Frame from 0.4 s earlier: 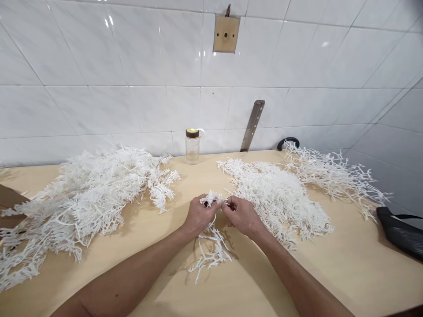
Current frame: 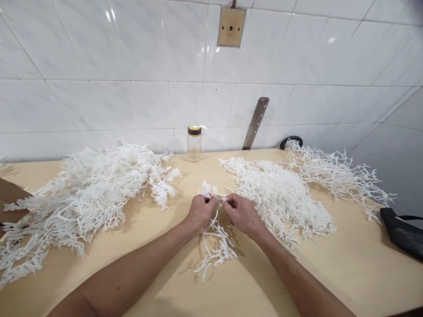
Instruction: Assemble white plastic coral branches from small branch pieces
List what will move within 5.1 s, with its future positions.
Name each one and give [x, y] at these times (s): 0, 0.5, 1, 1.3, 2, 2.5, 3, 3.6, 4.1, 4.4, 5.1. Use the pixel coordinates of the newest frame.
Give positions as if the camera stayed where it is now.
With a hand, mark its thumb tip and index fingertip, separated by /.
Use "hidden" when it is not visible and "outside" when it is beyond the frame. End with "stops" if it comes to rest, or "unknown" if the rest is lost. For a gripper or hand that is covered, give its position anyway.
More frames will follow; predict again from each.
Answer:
white plastic coral branch: [214, 232] [213, 230] [212, 227] [212, 227] [212, 227] [213, 230] [212, 229] [210, 228] [210, 228] [209, 229] [202, 226]
right hand: [224, 205]/[226, 208] [230, 199]/[231, 202] [254, 181]/[256, 186] [225, 194]/[225, 204] [222, 199]/[226, 208] [222, 204]/[225, 209] [230, 203]/[232, 205] [219, 202]/[221, 202] [224, 203]/[222, 206] [225, 204]/[224, 206] [249, 188]/[248, 189]

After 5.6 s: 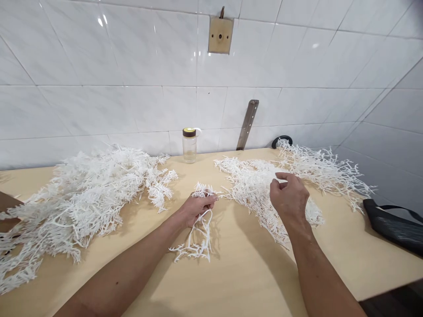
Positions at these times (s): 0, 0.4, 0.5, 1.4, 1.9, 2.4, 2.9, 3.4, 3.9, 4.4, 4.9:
small white plastic sprig: hidden [225, 196] [222, 198] [219, 197] [219, 195] [219, 195] [219, 196] [219, 196] [218, 200] [218, 203] [220, 206]
right hand: [275, 181]/[274, 176] [233, 193]/[230, 191] [229, 195]/[226, 195] [229, 199]/[224, 198] [228, 200]/[223, 199] stops

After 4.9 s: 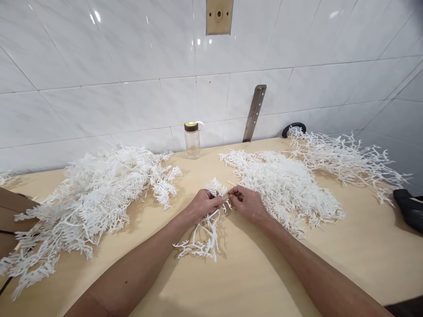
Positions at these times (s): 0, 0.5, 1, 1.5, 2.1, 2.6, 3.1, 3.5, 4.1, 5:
white plastic coral branch: [207, 225] [207, 225] [207, 227] [204, 222] [212, 224] [211, 223] [215, 221] [217, 223] [217, 228] [220, 229]
left hand: [231, 197]/[218, 208] [232, 197]/[217, 208] [231, 199]/[213, 206] [229, 189]/[222, 197] [223, 188]/[218, 197] [224, 188]/[220, 193] [225, 188]/[218, 196] [223, 187]/[216, 197] stops
right hand: [233, 198]/[229, 196] [232, 194]/[229, 195] [227, 191]/[227, 197] [227, 189]/[227, 195] [225, 191]/[225, 197] [223, 195]/[226, 199] [223, 194]/[226, 198] [225, 194]/[224, 197] [224, 195]/[224, 200] [222, 197]/[224, 202]

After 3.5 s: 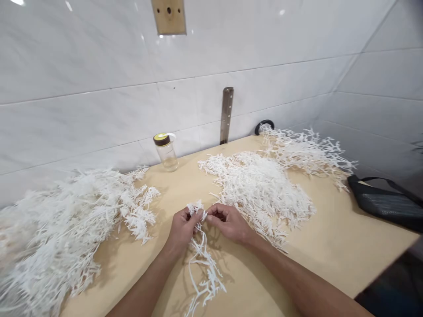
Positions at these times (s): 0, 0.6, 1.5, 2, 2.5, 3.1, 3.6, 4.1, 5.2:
white plastic coral branch: [202, 255] [202, 261] [206, 260] [209, 257] [212, 258] [216, 260] [206, 262] [199, 263] [217, 268]
left hand: [204, 211]/[198, 221] [202, 212]/[198, 223] [201, 212]/[201, 220] [200, 210]/[195, 222] [203, 213]/[201, 222] [202, 216]/[198, 225] [204, 213]/[199, 223] [205, 217]/[197, 227] [206, 224]/[201, 232]
right hand: [207, 218]/[207, 219] [206, 217]/[207, 222] [205, 219]/[208, 223] [207, 218]/[213, 220] [204, 216]/[205, 218] [208, 220]/[207, 221] [214, 212]/[215, 212] [222, 201]/[221, 200] [208, 215]/[212, 222]

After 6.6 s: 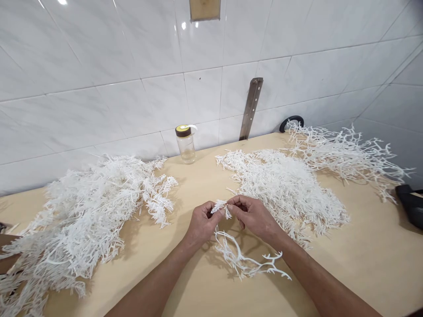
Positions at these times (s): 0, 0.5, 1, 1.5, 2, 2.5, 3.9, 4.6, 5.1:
right hand: [229, 207]/[227, 209] [229, 207]/[227, 212] [229, 209]/[227, 213] [238, 204]/[235, 207] [230, 205]/[228, 208] [229, 208]/[226, 210] [224, 212]/[226, 217] [225, 211]/[227, 216] [227, 211]/[228, 214]

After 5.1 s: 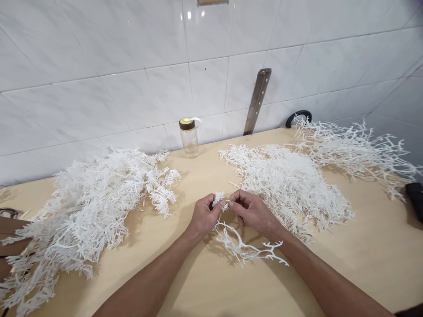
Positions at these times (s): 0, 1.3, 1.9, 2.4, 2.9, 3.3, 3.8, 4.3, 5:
white plastic coral branch: [239, 240] [241, 240] [242, 243] [242, 246] [242, 238] [243, 239] [244, 242] [247, 246] [243, 235]
right hand: [230, 203]/[231, 207] [229, 201]/[228, 207] [230, 205]/[229, 209] [238, 200]/[239, 204] [243, 193]/[243, 198] [229, 201]/[230, 210] [230, 206]/[230, 210] [231, 210]/[231, 213] [232, 201]/[233, 203]

